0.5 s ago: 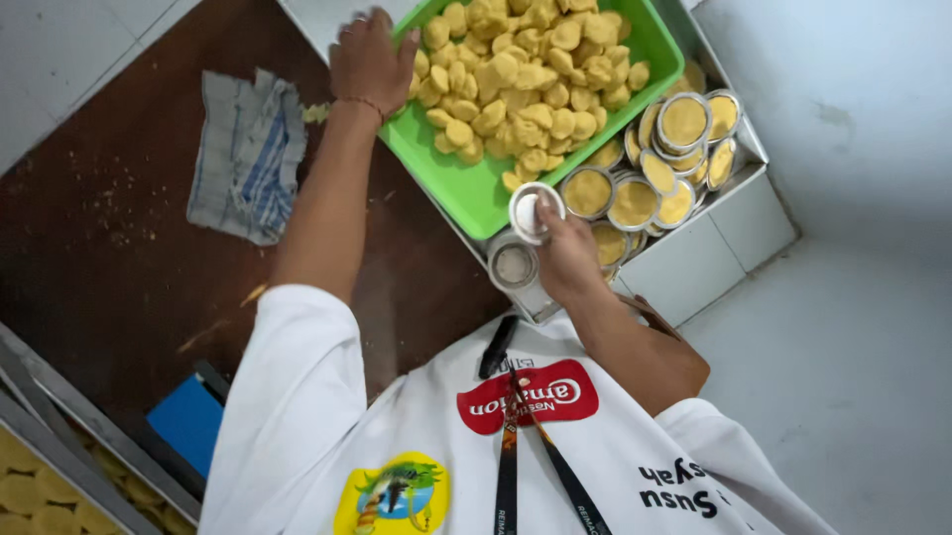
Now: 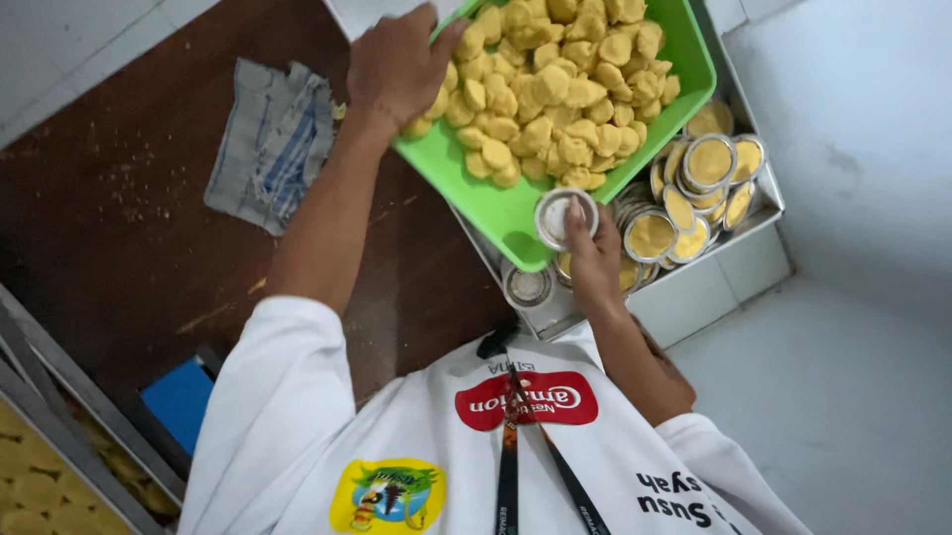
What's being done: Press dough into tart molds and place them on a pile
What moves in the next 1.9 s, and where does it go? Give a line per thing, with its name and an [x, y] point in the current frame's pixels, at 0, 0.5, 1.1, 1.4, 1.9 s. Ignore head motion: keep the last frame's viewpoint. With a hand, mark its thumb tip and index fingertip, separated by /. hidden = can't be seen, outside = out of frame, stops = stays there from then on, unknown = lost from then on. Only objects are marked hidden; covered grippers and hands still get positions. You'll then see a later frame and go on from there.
green plastic tray of dough pieces: [553, 101] [334, 230] [313, 277] [327, 273] [327, 273]
empty metal tart mold: [565, 218] [455, 268] [641, 225] [719, 176] [582, 41]
pile of dough-lined tart molds: [702, 186] [702, 186] [702, 186] [701, 159] [560, 77]
left hand: [463, 23]/[427, 45] [287, 326]/[311, 340] [346, 338]/[299, 350] [574, 314]/[554, 254] [571, 281]/[528, 236]
right hand: [574, 207]/[567, 196] [454, 264]/[463, 253] [652, 236]/[678, 223] [740, 173]/[743, 157] [598, 23]/outside

